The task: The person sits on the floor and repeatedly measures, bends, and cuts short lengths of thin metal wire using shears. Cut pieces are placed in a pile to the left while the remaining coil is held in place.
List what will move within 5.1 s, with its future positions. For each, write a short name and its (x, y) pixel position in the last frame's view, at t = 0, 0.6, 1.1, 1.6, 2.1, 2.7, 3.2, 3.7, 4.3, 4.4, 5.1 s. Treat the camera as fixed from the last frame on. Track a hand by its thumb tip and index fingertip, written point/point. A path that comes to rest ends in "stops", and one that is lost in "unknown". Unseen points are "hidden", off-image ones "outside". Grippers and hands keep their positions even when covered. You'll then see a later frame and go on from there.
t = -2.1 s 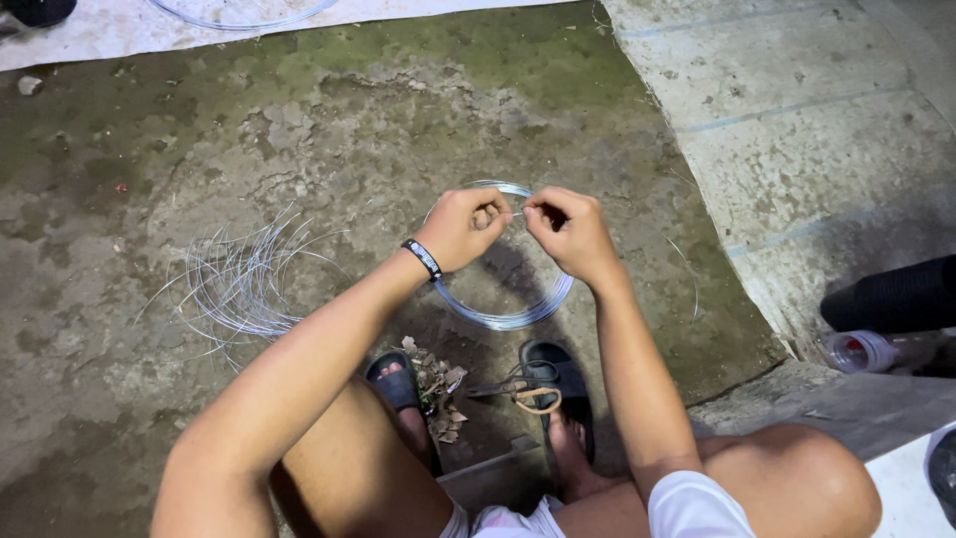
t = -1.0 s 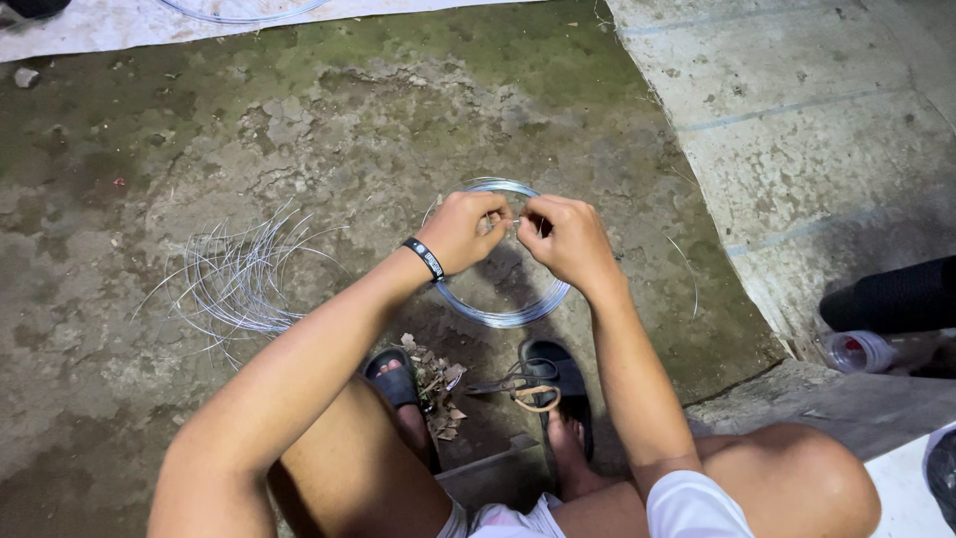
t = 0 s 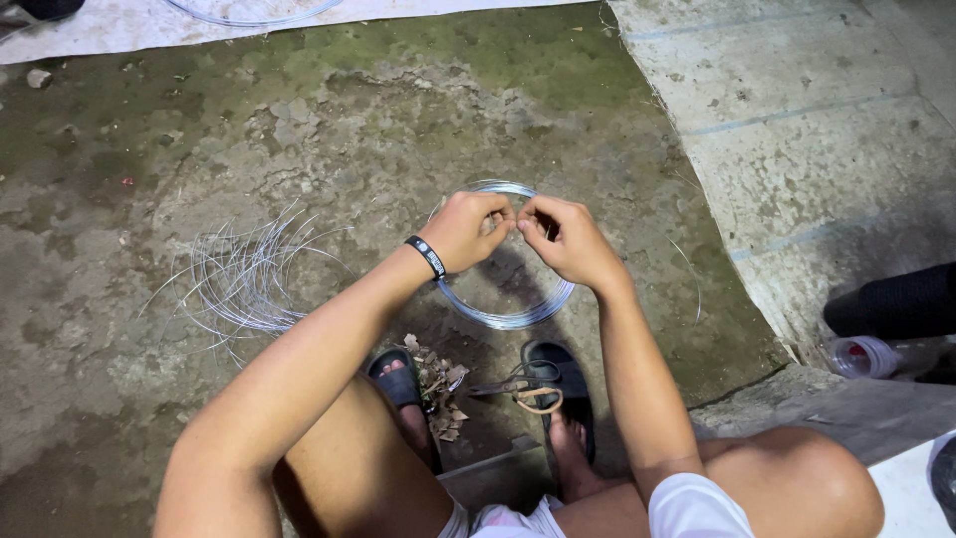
short length of thin metal wire: (515, 223) (518, 217) (518, 233) (508, 243) (500, 245) (487, 214) (480, 212) (471, 198) (478, 182) (483, 178) (471, 182)
left hand: (510, 226)/(508, 220) (501, 222)/(501, 217) (499, 235)/(498, 229) (496, 244)/(499, 238) (490, 243)/(491, 237) (484, 220)/(475, 224) (484, 222)/(487, 224) (466, 194)/(470, 195) (480, 192)/(482, 195) (488, 196)/(489, 200) (468, 178)/(472, 180)
right hand: (521, 227)/(526, 225) (535, 219)/(540, 223) (537, 233)/(536, 235) (515, 247)/(520, 252) (508, 248)/(508, 252) (510, 230)/(510, 236) (495, 227)/(492, 230) (490, 228)/(492, 235) (501, 228)/(497, 221) (499, 223)/(497, 216) (492, 233)/(492, 235)

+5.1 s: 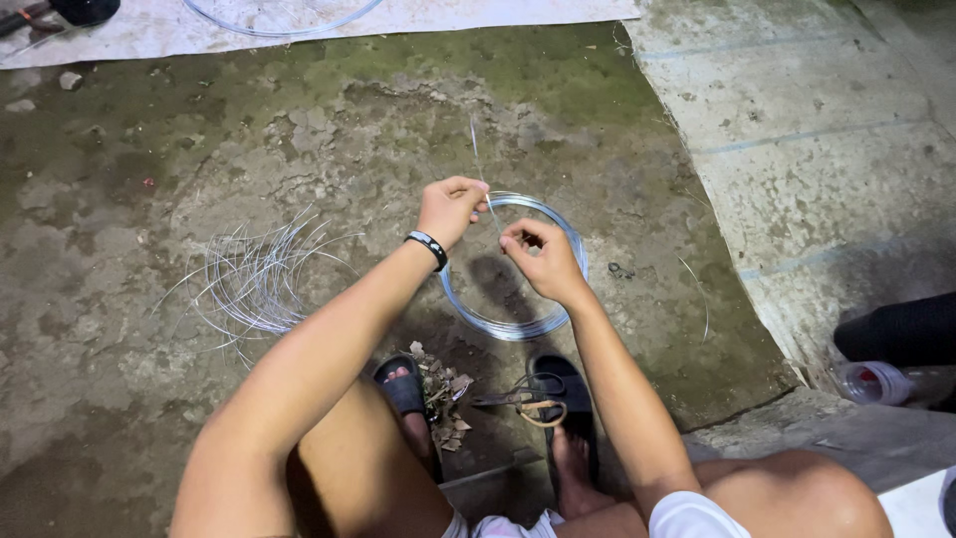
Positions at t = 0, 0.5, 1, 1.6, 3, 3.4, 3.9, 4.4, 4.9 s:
short length of thin metal wire: (485, 191) (503, 187) (502, 191) (525, 217) (527, 218) (541, 222) (524, 224) stops
left hand: (482, 187)/(486, 189) (502, 200)/(504, 203) (503, 205)/(506, 208) (524, 210)/(526, 213) (525, 222)/(526, 226) (536, 236)/(536, 239) (522, 223)/(524, 225) stops
right hand: (504, 241)/(503, 243) (506, 235)/(504, 228) (507, 232)/(507, 232) (522, 277)/(521, 278) (519, 277)/(519, 272) (532, 261)/(531, 260) (514, 272)/(513, 274) stops

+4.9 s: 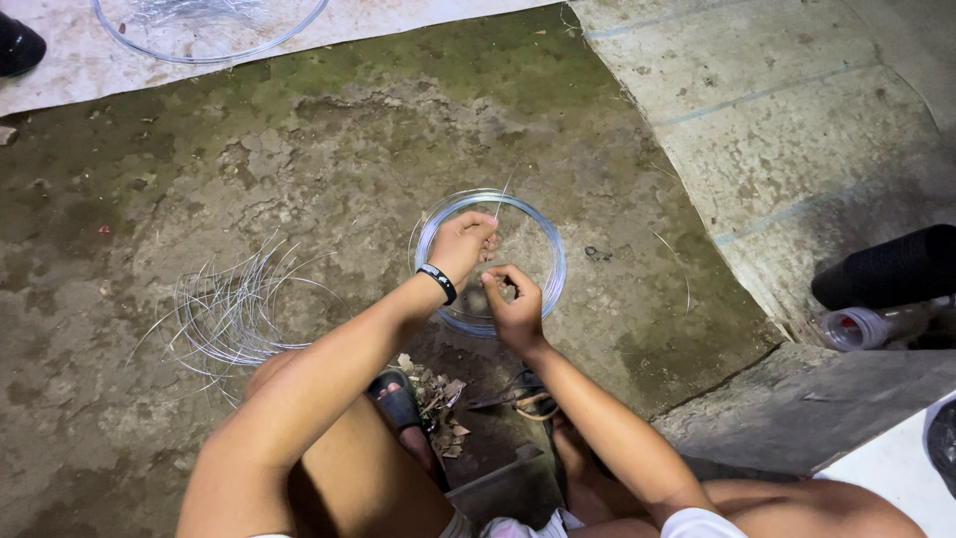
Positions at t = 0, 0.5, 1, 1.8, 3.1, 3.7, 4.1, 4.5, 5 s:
short length of thin metal wire: (496, 221) (503, 217) (506, 228) (508, 230) (487, 213) (507, 233) (507, 242) stops
metal shears with tan handles: (512, 396) (512, 396) (512, 396) (506, 400) (518, 272) (509, 267) (513, 267) (511, 267) (514, 275)
left hand: (494, 223)/(496, 224) (498, 226)/(498, 228) (497, 235)/(501, 237) (496, 239)/(500, 240) (479, 222)/(481, 222) (494, 242)/(498, 242) (495, 250)/(499, 249) stops
right hand: (484, 277)/(486, 277) (481, 278)/(481, 275) (531, 410)/(517, 380) (520, 397)/(516, 383) (535, 269)/(525, 294) (522, 282)/(506, 271) (519, 280)/(508, 272) (515, 282)/(510, 277) (522, 301)/(514, 275)

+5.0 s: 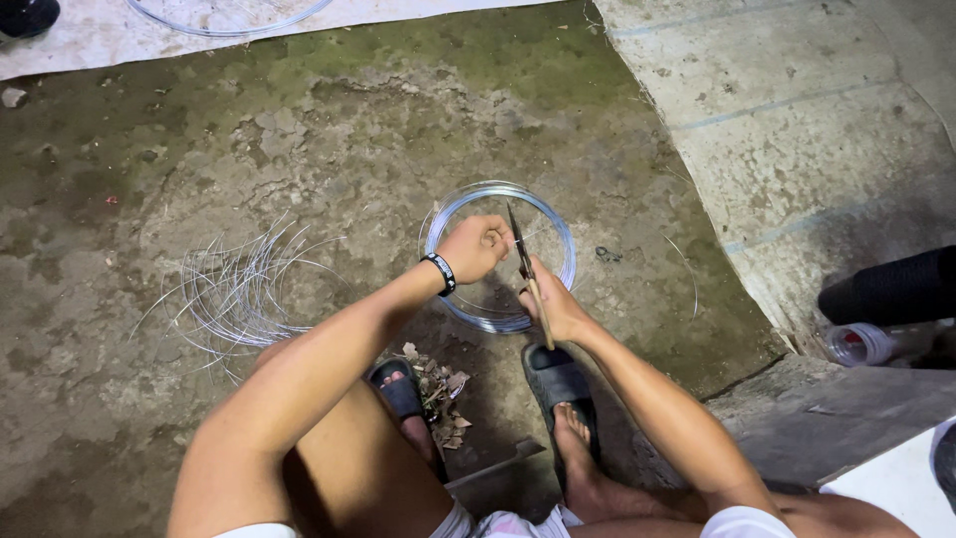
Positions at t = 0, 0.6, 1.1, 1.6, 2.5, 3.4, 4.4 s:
short length of thin metal wire: (511, 242) (515, 241) (522, 250) (536, 253) (538, 255) (389, 168) hidden
metal shears with tan handles: (527, 269) (528, 268) (562, 245) (570, 243) (572, 244) (476, 229) hidden
left hand: (506, 246)/(507, 246) (508, 247)/(511, 247) (521, 247)/(520, 250) (534, 251)/(532, 253) (534, 254)/(532, 256) (384, 172)/(378, 167) (363, 203)/(357, 204)
right hand: (525, 296)/(518, 270) (526, 294)/(523, 276) (539, 263)/(539, 255) (542, 250)/(544, 252) (546, 251)/(548, 252) (473, 237)/(477, 241) (378, 381)/(395, 357)

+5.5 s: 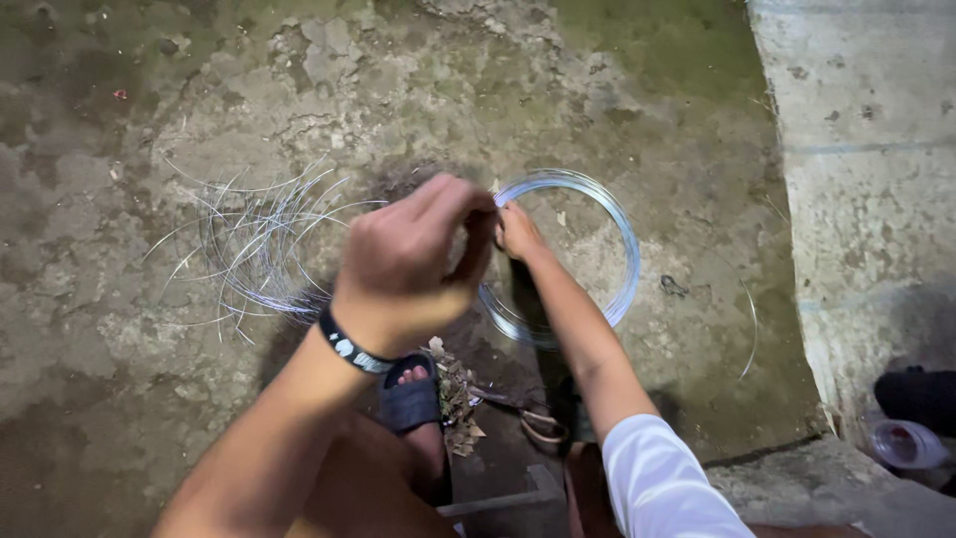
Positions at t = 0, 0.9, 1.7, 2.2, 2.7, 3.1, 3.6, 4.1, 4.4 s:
short length of thin metal wire: hidden hidden hidden hidden hidden (638, 203) (712, 264) (703, 284) (699, 283)
tiny wire snippet: hidden hidden hidden hidden hidden (728, 194) (776, 291) (724, 302) (720, 302)
left hand: (486, 230)/(484, 210) (466, 207)/(458, 190) (457, 198)/(450, 188) (454, 194)/(446, 180) (473, 188)/(466, 183) (631, 204)/(634, 201) (711, 249)/(710, 239) (698, 286)/(695, 276) (695, 286)/(690, 270)
right hand: (494, 223)/(491, 214) (484, 214)/(478, 209) (482, 217)/(483, 217) (499, 210)/(485, 204) (581, 169)/(570, 159) (737, 204)/(735, 212) (776, 296)/(775, 294) (727, 305)/(731, 302) (725, 305)/(727, 303)

